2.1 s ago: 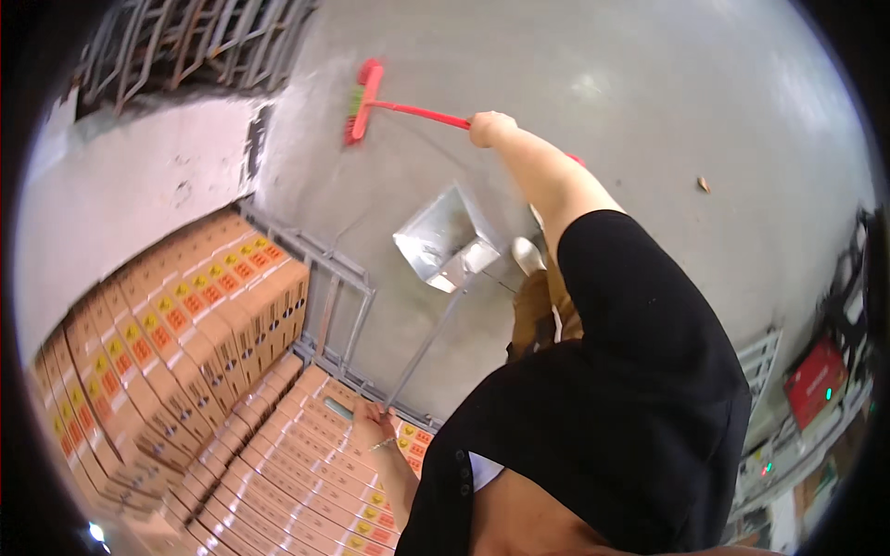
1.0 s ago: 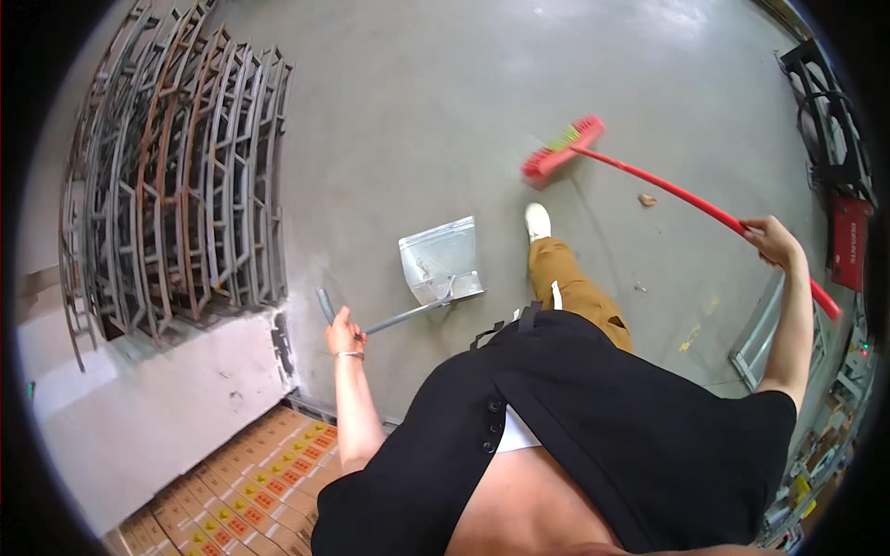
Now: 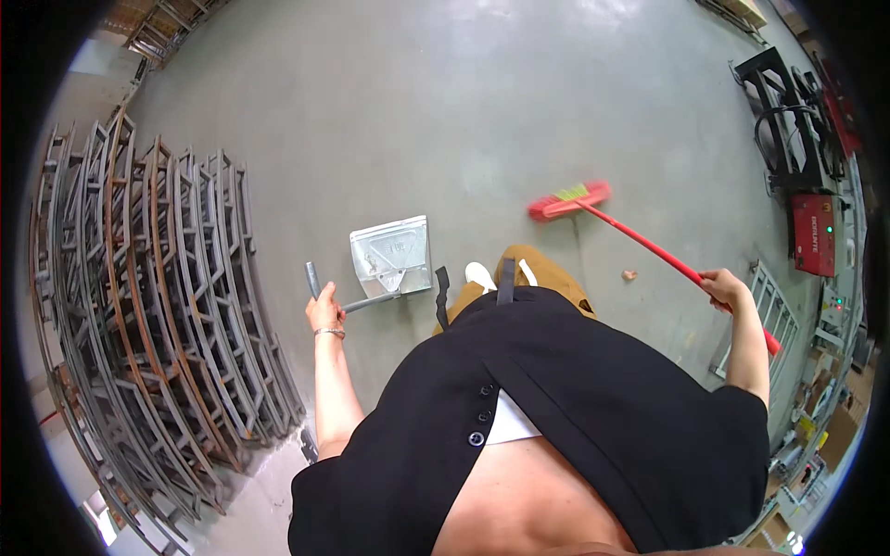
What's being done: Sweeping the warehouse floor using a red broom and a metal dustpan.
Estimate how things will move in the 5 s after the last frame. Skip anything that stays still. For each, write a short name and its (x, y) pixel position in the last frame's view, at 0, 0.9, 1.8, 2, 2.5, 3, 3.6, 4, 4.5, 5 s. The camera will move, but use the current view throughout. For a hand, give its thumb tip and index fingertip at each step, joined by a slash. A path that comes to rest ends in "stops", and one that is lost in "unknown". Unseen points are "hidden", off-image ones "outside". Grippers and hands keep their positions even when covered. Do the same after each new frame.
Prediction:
red broom: (629, 232) (423, 10) (645, 299) (657, 303) (725, 241) (766, 204) (798, 225) (806, 214) (800, 213) (799, 223)
long-handled metal dustpan: (391, 260) (406, 143) (445, 179) (466, 164) (644, 129) (742, 127) (771, 143) (766, 146) stops
left hand: (329, 281)/(329, 294) (319, 201)/(319, 206) (363, 121)/(355, 130) (419, 84)/(408, 91) (616, 45)/(608, 44) (732, 61)/(727, 57) (766, 96)/(764, 91) (763, 92)/(764, 90) (765, 87)/(768, 87) (765, 84)/(767, 84)
right hand: (704, 283)/(696, 277) (459, 37)/(456, 40) (644, 363)/(647, 354) (633, 387)/(635, 380) (693, 305)/(690, 300) (747, 240)/(744, 241) (782, 236)/(783, 241) (795, 218)/(793, 220) (789, 214)/(788, 218) (799, 229)/(796, 233)

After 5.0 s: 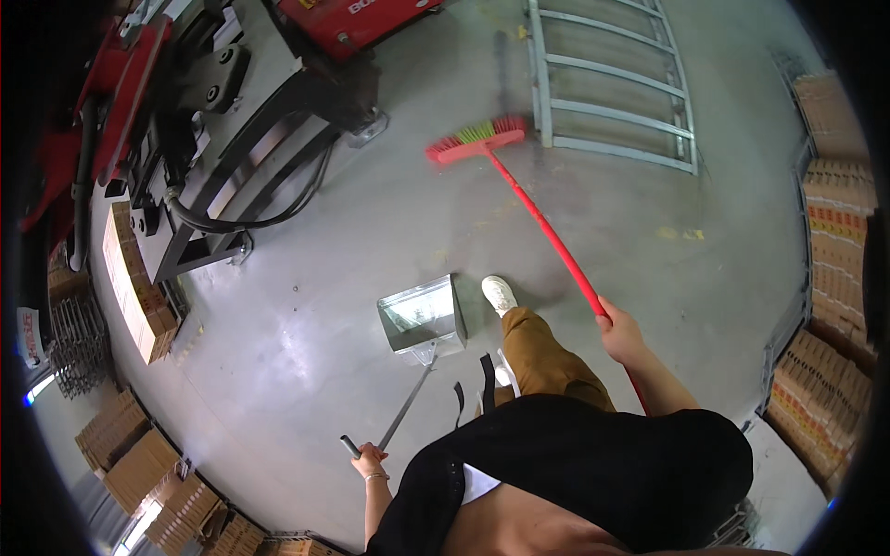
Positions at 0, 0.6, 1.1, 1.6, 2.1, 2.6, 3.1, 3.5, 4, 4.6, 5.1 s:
red broom: (535, 215) (533, 250) (565, 369) (474, 304) (643, 380) (641, 431) (602, 418) (675, 430) (676, 387) (693, 277) (702, 324)
long-handled metal dustpan: (421, 320) (435, 352) (430, 411) (456, 405) (486, 462) (489, 461) (501, 468) (515, 477) (550, 421) (588, 335) (598, 328)
left hand: (368, 443)/(372, 452) (354, 433)/(358, 445) (391, 425)/(398, 431) (391, 481)/(395, 489) (407, 523)/(412, 527) (401, 537)/(402, 538) outside (436, 526)/(440, 530) (454, 480)/(457, 484) (494, 412)/(497, 425) (514, 374)/(515, 388)
right hand: (601, 316)/(601, 297) (546, 319)/(546, 306) (592, 435)/(593, 419) (522, 339)/(517, 322) (675, 428)/(674, 418) (668, 463)/(667, 453) (630, 424)/(624, 418) (696, 456)/(695, 447) (688, 425)/(686, 414) (709, 318)/(708, 306) (694, 401)/(696, 393)

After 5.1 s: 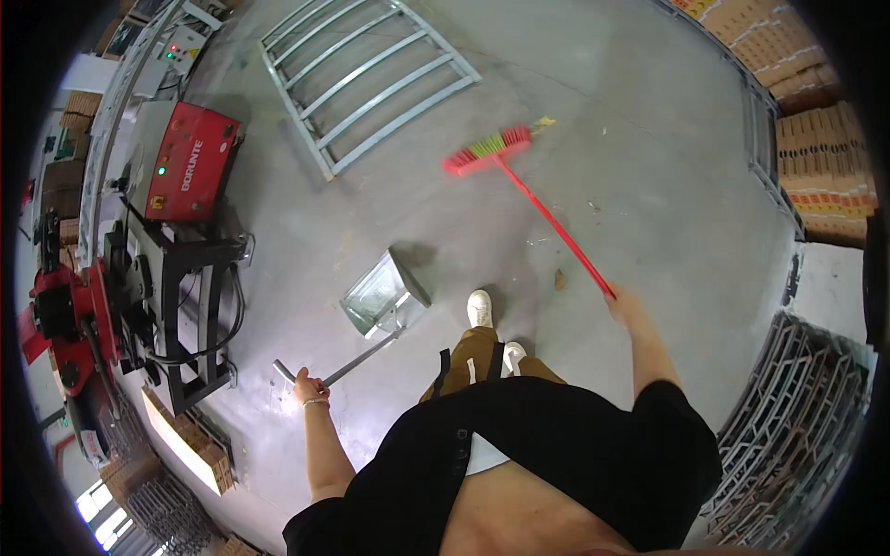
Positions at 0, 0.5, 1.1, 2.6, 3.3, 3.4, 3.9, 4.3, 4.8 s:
red broom: (540, 207) (577, 168) (553, 219) (647, 301) (651, 181) (652, 222) (630, 368) (651, 418) (617, 437)
long-handled metal dustpan: (385, 296) (388, 300) (373, 289) (484, 384) (541, 327) (547, 328) (558, 364) (545, 383) (550, 374)
left hand: (301, 368)/(308, 379) (299, 366)/(305, 375) (299, 363)/(305, 372) (383, 451)/(389, 458) (454, 448)/(458, 457) (456, 443)/(459, 452) (474, 383)/(468, 392) (486, 370)/(478, 374) (499, 349)/(486, 353)
right hand: (608, 294)/(607, 283) (618, 259)/(617, 251) (592, 300)/(594, 281) (709, 355)/(702, 342) (655, 225)/(654, 212) (664, 274)/(665, 257) (631, 426)/(635, 408) (632, 460)/(637, 446) (602, 496)/(607, 476)

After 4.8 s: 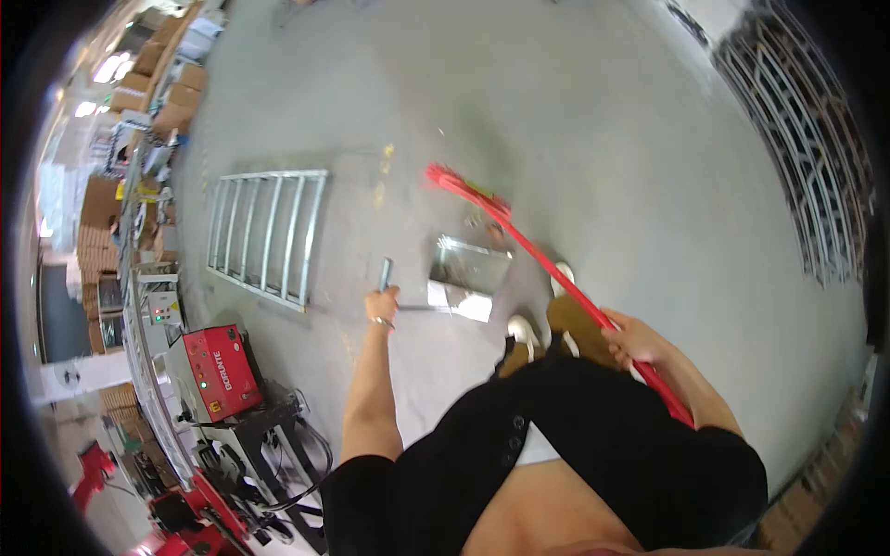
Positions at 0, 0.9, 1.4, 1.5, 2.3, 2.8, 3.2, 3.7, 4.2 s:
red broom: (545, 263) (521, 199) (523, 283) (532, 268) (564, 278) (512, 268) (507, 288) stops
long-handled metal dustpan: (467, 278) (459, 251) (462, 272) (462, 274) (456, 296) (445, 304) (444, 302) (442, 309) (440, 318)
left hand: (394, 288)/(394, 299) (395, 281)/(390, 295) (398, 271)/(397, 282) (398, 273)/(397, 284) (394, 306)/(393, 315) (392, 321)/(389, 332) (385, 318)/(385, 327) (390, 333)/(390, 343) (389, 345)/(388, 355)
right hand: (607, 332)/(602, 310) (577, 251)/(568, 227) (602, 346)/(594, 323) (609, 339)/(602, 318) (631, 356)/(624, 327) (588, 322)/(572, 293) (575, 325)/(560, 302) (594, 340)/(577, 313) (588, 335)/(570, 308)

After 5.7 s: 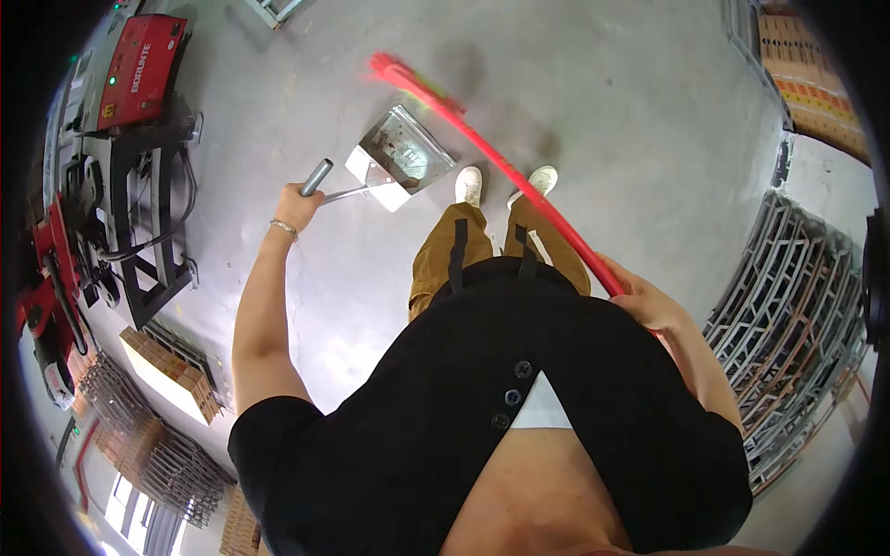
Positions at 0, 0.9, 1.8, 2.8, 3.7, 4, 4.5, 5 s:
red broom: (503, 165) (463, 199) (446, 179) (338, 236) (408, 322) (388, 189) outside hidden
long-handled metal dustpan: (399, 158) (376, 188) (346, 217) (359, 345) (379, 311) (353, 269) (342, 35) outside
left hand: (318, 194)/(312, 205) (308, 242)/(303, 253) (303, 294)/(300, 301) (356, 415)/(362, 418) (361, 385)/(366, 390) (308, 324)/(313, 330) (247, 124)/(251, 134) unknown
right hand: (610, 306)/(594, 257) (585, 298)/(562, 252) (577, 287)/(549, 230) (456, 258)/(414, 215) (473, 328)/(436, 309) (520, 237)/(469, 201) outside outside

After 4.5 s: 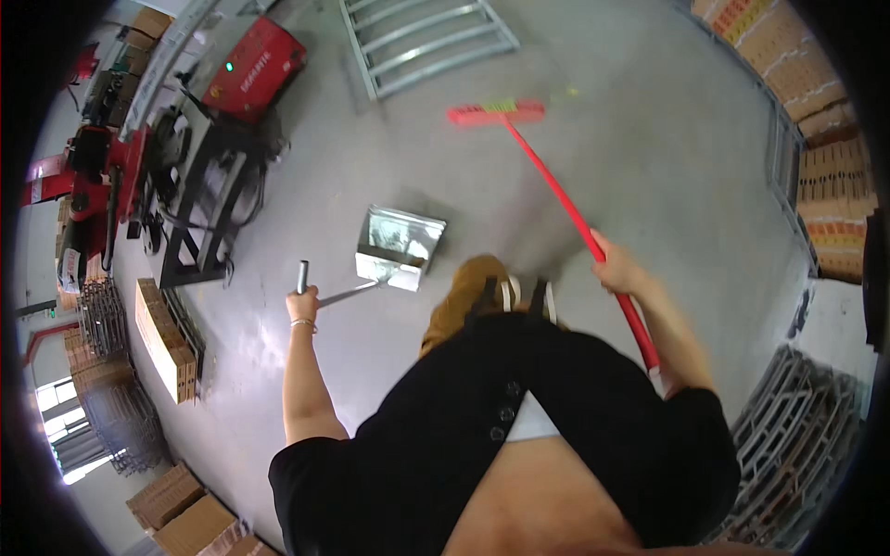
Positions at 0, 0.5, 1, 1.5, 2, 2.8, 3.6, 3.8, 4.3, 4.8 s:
red broom: (559, 195) (615, 88) (675, 58) outside outside outside (654, 9) (656, 11) outside outside
long-handled metal dustpan: (399, 247) (479, 89) (565, 4) outside outside outside outside outside outside outside
left hand: (313, 290)/(314, 299) (399, 54)/(395, 65) outside outside outside outside outside outside outside outside
right hand: (600, 271)/(590, 235) (638, 140)/(635, 130) (672, 75)/(672, 73) outside outside outside (638, 7)/(641, 11) (636, 8)/(639, 11) outside outside

